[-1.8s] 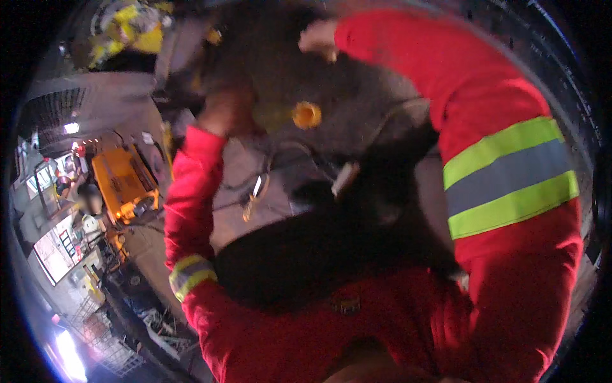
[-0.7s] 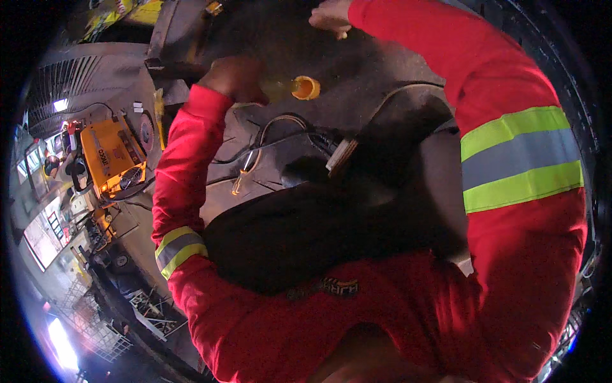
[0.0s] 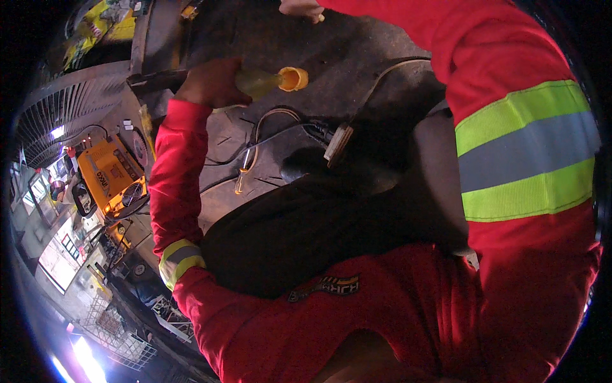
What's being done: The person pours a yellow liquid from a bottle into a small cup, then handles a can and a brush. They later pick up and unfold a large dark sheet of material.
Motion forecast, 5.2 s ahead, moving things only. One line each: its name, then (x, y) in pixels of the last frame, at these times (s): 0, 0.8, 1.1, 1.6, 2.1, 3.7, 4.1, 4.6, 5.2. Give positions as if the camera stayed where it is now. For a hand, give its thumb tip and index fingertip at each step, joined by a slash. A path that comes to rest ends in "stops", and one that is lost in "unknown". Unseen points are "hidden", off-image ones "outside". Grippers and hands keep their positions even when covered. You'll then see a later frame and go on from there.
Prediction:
yellow-green glass bottle: (253, 82) (249, 97) (253, 93) (199, 102) (189, 89) (173, 70) (162, 62) (174, 15) (182, 38)
small pale bottle stopper: (318, 18) (312, 19) (307, 18) (246, 21) (178, 35) (188, 17) (189, 7) (194, 2) (204, 32)
left hand: (245, 98)/(237, 69) (253, 116)/(234, 90) (263, 111)/(237, 89) (219, 124)/(182, 103) (214, 108)/(173, 95) (183, 92)/(155, 77) (163, 85)/(138, 70) (163, 29)/(148, 19) (184, 30)/(159, 43)
right hand: (307, 20)/(313, 17) (310, 17)/(308, 13) (310, 18)/(310, 12) (246, 13)/(249, 15) (176, 27)/(185, 30) (183, 15)/(203, 14) (183, 0)/(209, 2) (267, 14)/(274, 9) (295, 6)/(303, 1)

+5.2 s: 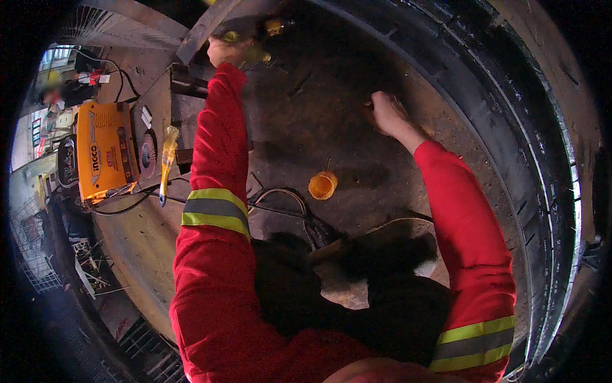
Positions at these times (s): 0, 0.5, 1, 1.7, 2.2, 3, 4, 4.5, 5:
yellow-green glass bottle: (244, 48) (231, 24) (234, 7) (240, 38) (246, 49) (244, 49) (243, 44) hidden hidden
small pale bottle stopper: (267, 57) (259, 17) hidden hidden (267, 61) (262, 65) (267, 60) hidden hidden
left hand: (251, 41)/(220, 35) (244, 23)/(207, 27) (245, 8)/(203, 15) (251, 38)/(220, 31) (248, 41)/(213, 42) (239, 35)/(214, 47) (248, 41)/(222, 60) (306, 227)/(215, 103) unknown
right hand: (366, 107)/(375, 104) (368, 109)/(370, 106) (365, 111)/(371, 110) (366, 111)/(373, 108) (369, 115)/(374, 108) (380, 124)/(383, 122) (331, 116)/(330, 118) (490, 382)/(487, 373) unknown

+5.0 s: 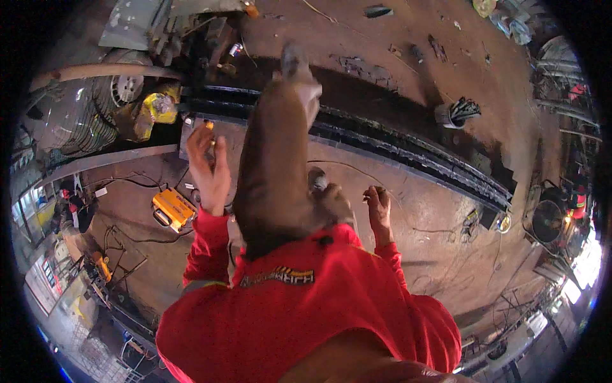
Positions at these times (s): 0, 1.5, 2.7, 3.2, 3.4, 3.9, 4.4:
glass bottle with blue and white label: (235, 50) (235, 50) (240, 35) (241, 24) (242, 20) (244, 15) (245, 15)
metal screw cap: hidden (258, 15) hidden (256, 15) (243, 3) stops
left hand: (224, 137)/(207, 125) (255, 33)/(259, 34) (245, 31)/(237, 39) (248, 22)/(236, 27) (249, 19)/(236, 22) (251, 15)/(238, 17) (251, 18)/(239, 16)
right hand: (373, 191)/(369, 192) (264, 9)/(265, 8) (281, 26)/(278, 27) (257, 16)/(254, 15) (245, 3)/(242, 1) stops

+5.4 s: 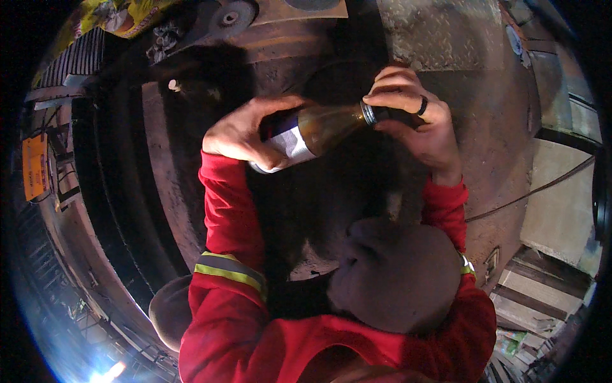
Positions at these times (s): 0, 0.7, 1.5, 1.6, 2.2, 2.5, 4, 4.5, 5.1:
glass bottle with blue and white label: (304, 134) (299, 144) (317, 132) (318, 131) (329, 134) (295, 99) (255, 50) (259, 45) (253, 48)
left hand: (279, 161)/(309, 107) (272, 171)/(311, 114) (295, 160)/(320, 115) (298, 157)/(321, 114) (304, 148)/(326, 109) (287, 114)/(292, 76) (262, 43)/(229, 29) (260, 45)/(233, 23) (257, 45)/(233, 28)
right hand: (374, 128)/(370, 100) (368, 135)/(364, 102) (370, 117)/(369, 103) (368, 113)/(367, 105) (356, 112)/(351, 131) (361, 121)/(359, 135) (336, 135)/(333, 144) stops

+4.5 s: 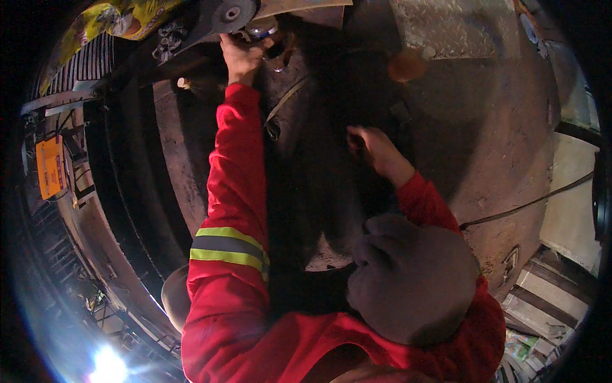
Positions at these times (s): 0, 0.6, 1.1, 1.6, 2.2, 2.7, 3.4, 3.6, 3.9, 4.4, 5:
glass bottle with blue and white label: (268, 38) (262, 42) (252, 46) stops
greenish glass bottle with stopper: (203, 86) (203, 86) (203, 86) (212, 83) (197, 71) (205, 61) (210, 56) stops
left hand: (269, 38)/(240, 19) (266, 38)/(241, 23) (253, 71)/(234, 72) (200, 87)/(209, 74) (213, 75)/(204, 74) (228, 65)/(193, 62) (230, 60)/(192, 58) (231, 71)/(203, 66) (225, 74)/(201, 71) (252, 95)/(249, 93) (233, 60)/(210, 64)
right hand: (350, 129)/(350, 140) (351, 127)/(349, 136) (355, 138)/(351, 135) (351, 128)/(350, 134) (354, 137)/(352, 138) (351, 137)/(350, 145) (348, 131)/(349, 138) (347, 131)/(349, 137) (345, 132)/(345, 138) (339, 138)/(336, 138) (341, 136)/(339, 139)

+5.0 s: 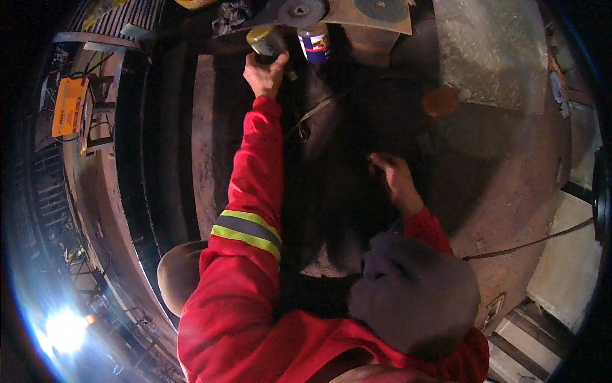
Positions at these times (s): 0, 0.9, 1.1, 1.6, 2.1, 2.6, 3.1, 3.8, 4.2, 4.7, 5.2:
right hand: (373, 155)/(370, 158) (366, 166)/(365, 153) (373, 163)/(370, 151) (377, 160)/(376, 148) (377, 161)/(375, 149) (379, 163)/(375, 150) (376, 162)/(374, 150) stops

